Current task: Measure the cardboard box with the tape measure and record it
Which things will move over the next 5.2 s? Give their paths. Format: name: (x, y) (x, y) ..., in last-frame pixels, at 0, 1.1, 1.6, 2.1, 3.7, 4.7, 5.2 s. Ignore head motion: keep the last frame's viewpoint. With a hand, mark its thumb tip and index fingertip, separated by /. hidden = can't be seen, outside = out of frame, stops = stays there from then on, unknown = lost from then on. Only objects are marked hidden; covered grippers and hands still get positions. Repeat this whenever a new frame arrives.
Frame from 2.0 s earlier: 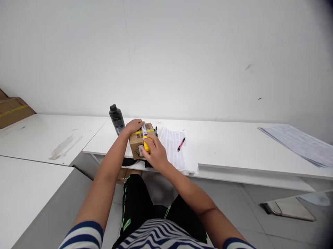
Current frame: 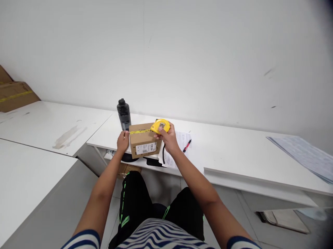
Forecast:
yellow tape measure: (161, 127) (149, 129) (169, 130) (147, 130) (151, 125) stops
red and black pen: (187, 146) (187, 146) (187, 146) (187, 146) (207, 143) stops
left hand: (125, 129)/(128, 132) (133, 137)/(133, 132) (132, 136)/(131, 131) (132, 136)/(129, 130) (133, 131)/(135, 127) stops
right hand: (159, 126)/(164, 122) (148, 136)/(150, 128) (168, 137)/(171, 130) (148, 134)/(146, 127) (197, 138)/(193, 144) (196, 141)/(195, 146) (196, 141)/(196, 146)

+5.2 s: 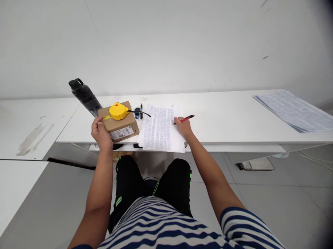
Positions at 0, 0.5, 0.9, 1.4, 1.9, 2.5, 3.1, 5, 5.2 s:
small cardboard box with yellow tape: (119, 123) (119, 123) (119, 123) (118, 123) (119, 126) (121, 131) (120, 134) (124, 130) (125, 130)
yellow tape measure: (118, 111) (118, 111) (118, 111) (118, 111) (118, 111) (108, 112) (105, 119) (120, 105) (118, 106)
red and black pen: (184, 119) (184, 119) (184, 119) (183, 119) (162, 119) (157, 116) stops
left hand: (99, 122)/(102, 118) (99, 123)/(102, 119) (100, 123)/(102, 118) (99, 123)/(102, 119) (100, 125)/(101, 121) (103, 124)/(100, 119) (106, 127)/(107, 121) (109, 124)/(99, 119) (108, 119)/(100, 112)
right hand: (175, 119)/(176, 124) (175, 119)/(176, 125) (175, 119)/(176, 125) (175, 119)/(175, 125) (164, 117)/(168, 105) (99, 109)/(102, 110) (92, 114)/(100, 117) (111, 93)/(116, 101) (109, 94)/(115, 95)

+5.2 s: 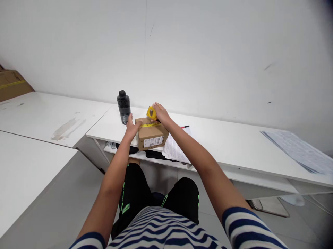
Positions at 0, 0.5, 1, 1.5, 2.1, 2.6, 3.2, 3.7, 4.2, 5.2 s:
small cardboard box with yellow tape: (151, 133) (144, 131) (144, 131) (145, 130) (145, 129) (145, 129) (145, 130) (145, 134) (133, 139) (138, 136)
yellow tape measure: (152, 113) (139, 115) (135, 115) (148, 118) (169, 125) (158, 118) (149, 107) (157, 115) (128, 118) (137, 119)
left hand: (141, 121)/(134, 115) (138, 125)/(130, 122) unknown
right hand: (152, 102)/(152, 104) (138, 108)/(136, 108) (133, 108)/(135, 114) (144, 110)/(145, 116) (170, 118)/(168, 121) (158, 113)/(156, 114) (151, 101)/(150, 102) (163, 104)/(154, 113) (125, 110)/(124, 111) (132, 111)/(132, 117)

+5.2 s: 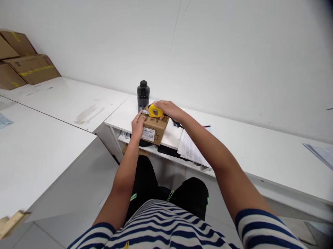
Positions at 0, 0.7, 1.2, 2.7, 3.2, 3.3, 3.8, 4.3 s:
small cardboard box with yellow tape: (153, 128) (154, 124) (154, 124) (155, 118) stops
yellow tape measure: (156, 111) (180, 118) (180, 117) (193, 141) (190, 140) stops
red and black pen: (206, 127) (206, 127) (206, 127) (209, 123) (226, 132) (229, 137) (231, 137) (232, 137)
left hand: (144, 116)/(143, 110) (144, 115)/(143, 110) (144, 115)/(143, 110) (196, 144)/(190, 140) (193, 140)/(188, 138) stops
right hand: (152, 101)/(151, 108) (184, 109)/(178, 112) (183, 109)/(177, 113) (206, 127)/(203, 120) (218, 125)/(214, 130) (223, 129)/(214, 134) (221, 133)/(225, 141) (221, 134)/(225, 141)

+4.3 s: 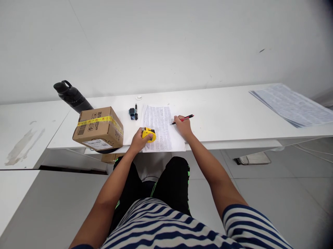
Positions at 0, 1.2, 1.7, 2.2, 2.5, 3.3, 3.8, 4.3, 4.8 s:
small cardboard box with yellow tape: (98, 129) (98, 129) (98, 129) (98, 129) (98, 129) (98, 129) (106, 138) (104, 137) (105, 135)
yellow tape measure: (149, 135) (148, 134) (149, 134) (149, 135) (149, 136) (95, 139) (78, 124) (108, 120) (123, 120)
red and black pen: (183, 119) (184, 119) (186, 118) (185, 120) (170, 122) (168, 120) stops
left hand: (151, 134)/(147, 133) (152, 134)/(146, 132) (152, 134)/(147, 132) (152, 134)/(147, 132) (152, 136)/(147, 134) (73, 142)/(84, 138) (83, 135)/(80, 126) (83, 134)/(83, 126) (83, 133)/(83, 126)
right hand: (175, 118)/(180, 124) (177, 118)/(182, 124) (178, 117)/(182, 123) (179, 115)/(177, 120) (175, 120)/(173, 116) (97, 148)/(89, 130) (76, 130)/(64, 119) (106, 127)/(99, 114) (122, 127)/(116, 113)

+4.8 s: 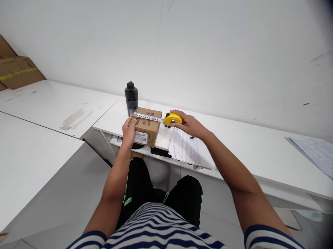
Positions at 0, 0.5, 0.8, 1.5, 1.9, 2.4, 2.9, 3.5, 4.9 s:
small cardboard box with yellow tape: (147, 128) (146, 130) (145, 128) (143, 131) (143, 131) (144, 129) (144, 128) (143, 132) (141, 137)
yellow tape measure: (173, 120) (148, 114) (139, 107) (135, 109) (138, 112) (159, 118) (169, 121) (146, 113) (148, 119)
left hand: (135, 120)/(134, 114) (136, 120)/(134, 115) (136, 122)/(130, 118) (134, 121)/(128, 117) (136, 121)/(132, 115) (137, 121)/(133, 115) (137, 120)/(132, 115) (137, 121)/(133, 115) (131, 126)/(129, 128)
right hand: (172, 124)/(169, 112) (146, 118)/(143, 106) (138, 110)/(138, 99) (135, 111)/(134, 100) (138, 116)/(135, 105) (159, 122)/(155, 111) (168, 126)/(166, 113) (144, 119)/(144, 105) (146, 118)/(150, 111)

